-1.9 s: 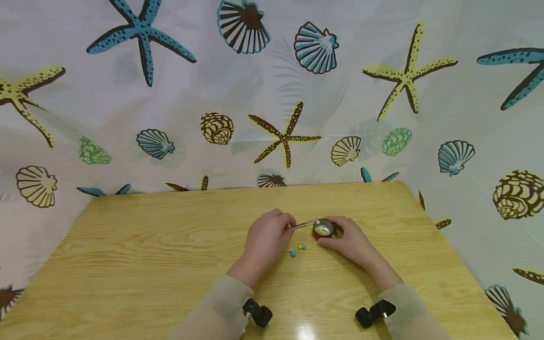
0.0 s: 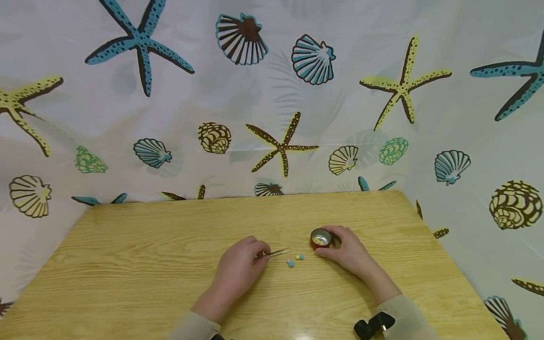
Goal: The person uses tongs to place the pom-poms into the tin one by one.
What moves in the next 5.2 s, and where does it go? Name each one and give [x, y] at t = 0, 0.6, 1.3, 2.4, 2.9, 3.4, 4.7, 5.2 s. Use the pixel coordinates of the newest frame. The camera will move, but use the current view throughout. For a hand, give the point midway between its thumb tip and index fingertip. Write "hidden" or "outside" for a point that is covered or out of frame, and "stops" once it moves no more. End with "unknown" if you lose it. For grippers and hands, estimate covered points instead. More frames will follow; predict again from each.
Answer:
metal tweezers: [275, 253] [268, 261] [270, 258] [272, 260] [270, 261] [269, 258] [300, 233] [305, 234]
pale pink pom-pom: [288, 261] [288, 261] [288, 261] [286, 259] [285, 258] [283, 256] [314, 230] [319, 232]
left hand: [256, 248] [250, 255] [250, 254] [252, 256] [250, 256] [249, 254] [278, 231] [282, 231]

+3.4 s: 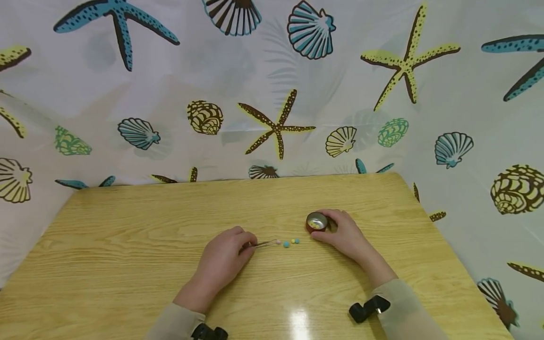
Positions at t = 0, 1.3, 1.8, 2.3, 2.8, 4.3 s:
metal tweezers: [264, 244] [295, 219] [300, 220] [300, 219] [290, 220] [270, 243]
pale pink pom-pom: [278, 242] [309, 215] [315, 218] [316, 221] hidden hidden
left hand: [243, 240] [272, 217] [277, 217] [277, 217] [268, 219] [250, 238]

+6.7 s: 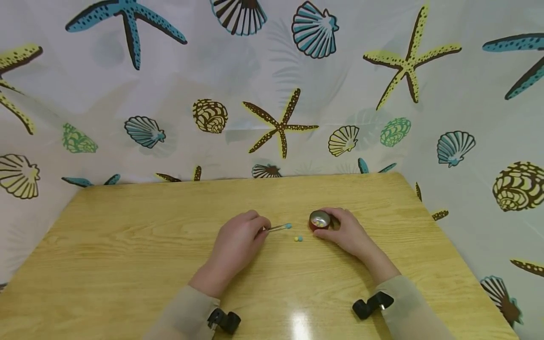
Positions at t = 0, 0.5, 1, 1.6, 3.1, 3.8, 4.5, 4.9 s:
metal tweezers: [275, 229] [291, 220] [302, 218] [305, 220] [286, 239] [286, 239] [284, 234] [285, 229]
larger blue pom-pom: [288, 226] [304, 217] [315, 215] [319, 217] hidden hidden hidden hidden
small blue pom-pom: [300, 239] [300, 239] [300, 239] [300, 239] [300, 239] [299, 238] [299, 231] [299, 225]
left hand: [256, 225] [270, 217] [280, 215] [283, 217] [264, 233] [262, 234] [261, 230] [263, 225]

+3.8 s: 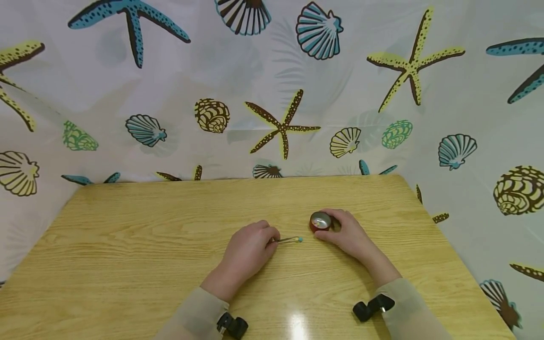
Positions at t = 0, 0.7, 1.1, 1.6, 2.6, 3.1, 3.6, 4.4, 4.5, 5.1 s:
metal tweezers: [286, 240] [285, 234] [286, 230] [297, 221] [307, 220] [309, 221] [308, 221] [285, 227] [284, 228] [281, 236]
small blue pom-pom: [300, 239] [299, 231] [299, 226] [312, 218] [320, 216] [323, 219] [322, 220] hidden hidden hidden
left hand: [263, 235] [262, 230] [264, 226] [274, 218] [283, 216] [285, 216] [284, 216] [263, 224] [262, 226] [259, 232]

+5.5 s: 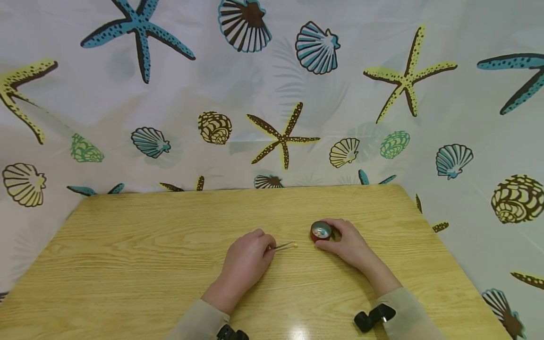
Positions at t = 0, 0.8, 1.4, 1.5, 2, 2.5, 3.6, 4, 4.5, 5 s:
metal tweezers: [282, 246] [281, 247] [287, 241] [289, 240] [298, 232] [305, 230] [308, 231] [303, 231] [293, 227] [275, 221]
yellow pom-pom: [296, 245] [295, 244] [300, 238] [302, 236] [312, 229] [320, 226] [322, 230] hidden hidden hidden
left hand: [261, 243] [260, 243] [264, 237] [266, 236] [275, 229] [283, 227] [285, 228] [281, 228] [270, 225] [256, 221]

